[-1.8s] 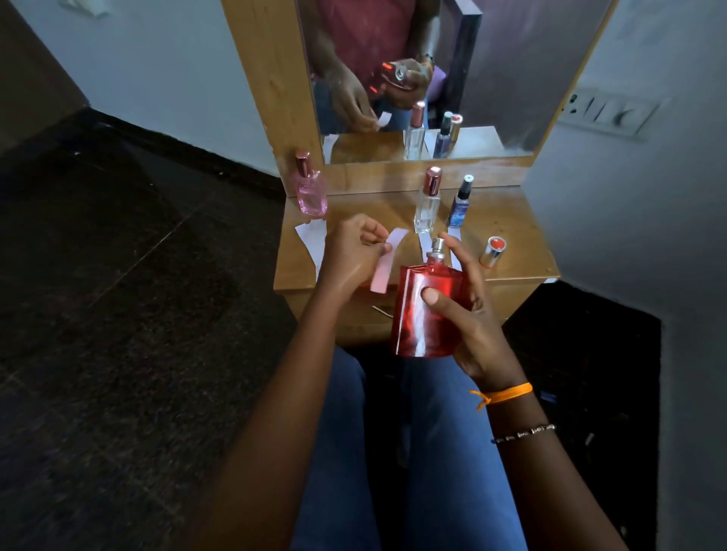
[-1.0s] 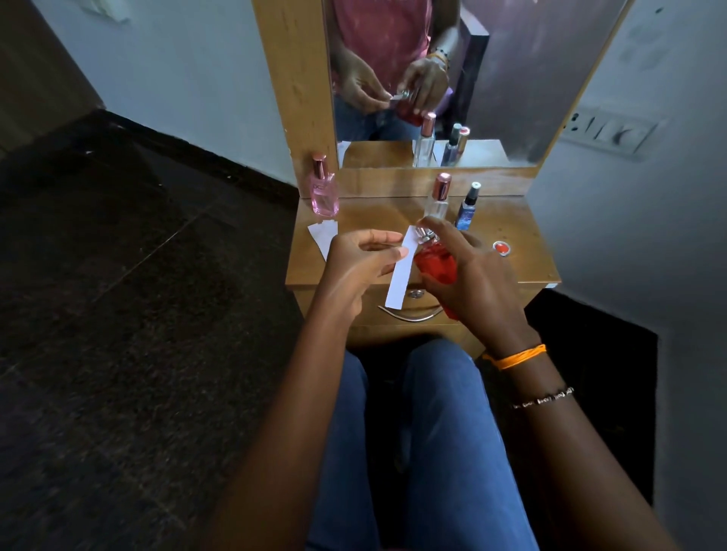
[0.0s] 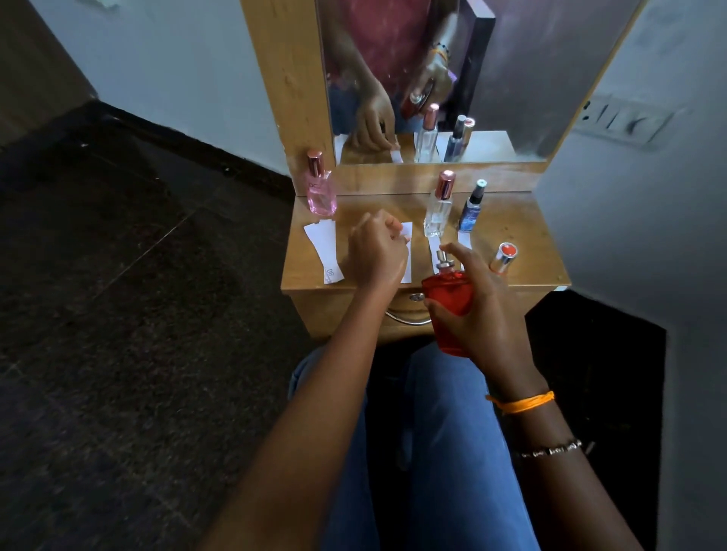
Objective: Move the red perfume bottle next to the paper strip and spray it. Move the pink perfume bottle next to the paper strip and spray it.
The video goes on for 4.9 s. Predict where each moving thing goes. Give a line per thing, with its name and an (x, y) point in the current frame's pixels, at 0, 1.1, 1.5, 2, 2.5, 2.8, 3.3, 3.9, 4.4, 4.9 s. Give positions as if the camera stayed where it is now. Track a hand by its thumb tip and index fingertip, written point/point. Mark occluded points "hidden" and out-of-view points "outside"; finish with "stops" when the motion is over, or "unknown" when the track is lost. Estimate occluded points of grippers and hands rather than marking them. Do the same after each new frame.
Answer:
red perfume bottle: (450, 307) (443, 285) (433, 286) (434, 288) (426, 277) (418, 264) (413, 212) (407, 203) stops
silver cap with red top: (503, 258) (512, 237) (515, 230) (450, 226) (455, 219) (438, 207) (423, 167) (415, 161) stops
white paper strip: (406, 252) (392, 258) stops
left hand: (402, 232)/(401, 229) (431, 264)/(441, 263) (424, 269)/(430, 261) (428, 269)/(435, 257) (417, 261)/(418, 251) (400, 242)/(397, 229) (369, 251)/(379, 241) (368, 260)/(383, 251) (363, 262)/(377, 253) (314, 260)/(311, 238)
right hand: (426, 303)/(443, 244) (490, 238)/(476, 207) (508, 240)/(508, 211) (451, 236)/(435, 204) (438, 235)/(449, 206) (425, 270)/(431, 246) (404, 218)/(422, 206) (399, 208)/(420, 200) (395, 211)/(431, 192) (329, 251)/(338, 243)

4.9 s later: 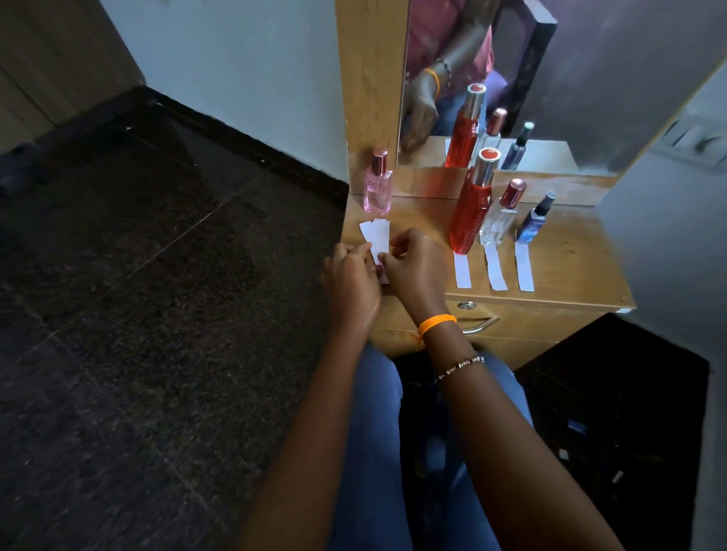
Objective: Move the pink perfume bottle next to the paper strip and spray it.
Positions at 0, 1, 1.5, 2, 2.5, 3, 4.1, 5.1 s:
pink perfume bottle: (377, 193) (377, 193) (377, 193) (377, 193) (377, 193) (377, 193) (417, 217) (449, 290)
metallic pink cap: (379, 161) (379, 161) (379, 161) (379, 161) (379, 161) (379, 161) (432, 189) (474, 242)
white paper strip: hidden hidden (356, 233) (366, 243) (378, 248) (399, 259) (376, 261) (426, 249)
stack of white paper strips: (377, 243) (356, 242) (358, 250) (356, 254) (360, 253) (367, 255) stops
left hand: (368, 259)/(365, 237) (351, 268)/(346, 241) (359, 265)/(358, 258) (353, 266)/(350, 246) (358, 252)/(360, 240) (393, 245)/(410, 242) (371, 248)/(378, 238) (455, 247)/(471, 252)
right hand: (383, 251)/(391, 244) (362, 253)/(360, 246) (371, 246)/(366, 243) (358, 254)/(371, 251) (382, 250)/(384, 252) (410, 274)/(416, 263) (425, 221)/(431, 191) (457, 271)/(470, 244)

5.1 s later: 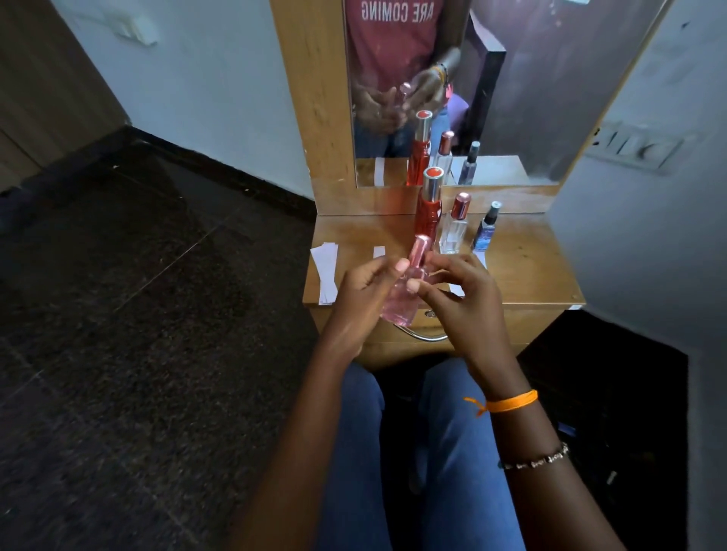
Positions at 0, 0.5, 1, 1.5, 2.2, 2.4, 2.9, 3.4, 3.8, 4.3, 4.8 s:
pink perfume bottle: (403, 298) (415, 314) (426, 311) (437, 304) (445, 301) (453, 302) (457, 306) (463, 297) (447, 294) (455, 292) (445, 303)
metallic pink cap: (419, 251) (465, 254) (514, 277) stops
white paper strip: (379, 253) (379, 253) (379, 253) (379, 253) (387, 276) (401, 283) (420, 301) (421, 308) (421, 312) (415, 309) (397, 269)
left hand: (405, 257)/(420, 261) (416, 272)/(431, 283) (426, 279)/(435, 281) (403, 252)/(406, 237) (389, 266)/(382, 235) (407, 270)/(394, 263) (421, 284)/(421, 273) (421, 295)/(424, 271) (422, 297)/(423, 272) (414, 294)/(411, 272) (396, 256)/(385, 243)
right hand: (408, 279)/(418, 254) (463, 258)/(460, 234) (516, 268)/(532, 241) (430, 315)/(439, 275) (437, 308)/(444, 269) (446, 292)/(446, 268) (439, 305)/(454, 262) (438, 315)/(451, 254) (435, 306)/(429, 250) (437, 302)/(441, 249) (428, 317)/(429, 263)

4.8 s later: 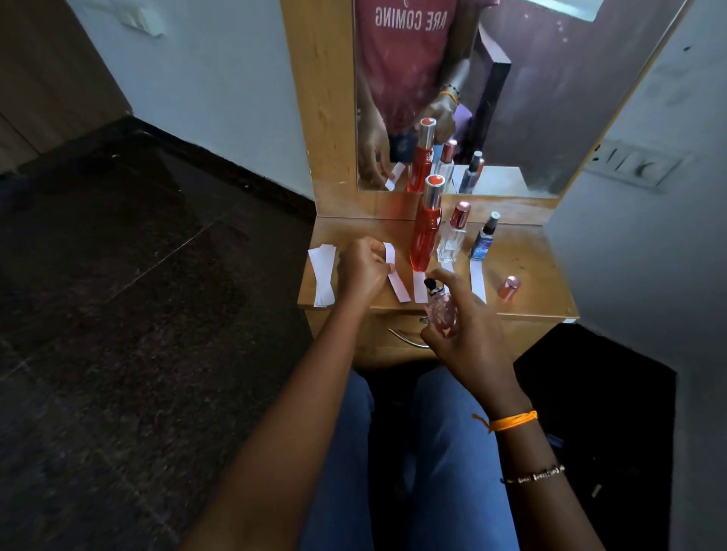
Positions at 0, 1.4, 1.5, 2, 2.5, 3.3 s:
pink perfume bottle: (441, 311) (437, 311) (436, 309) (427, 301) (426, 306) (381, 231)
metallic pink cap: (509, 287) hidden hidden (463, 276) (450, 285) hidden
left hand: (394, 261)/(383, 247) (434, 302)/(436, 280) (430, 300)/(434, 276) (416, 297)/(432, 274) (415, 292)/(423, 269) (353, 274)/(351, 249)
right hand: (422, 324)/(426, 270) (495, 293)/(490, 268) (498, 296)/(490, 284) (468, 277)/(453, 257) (437, 260)/(470, 286) (396, 206)/(370, 197)

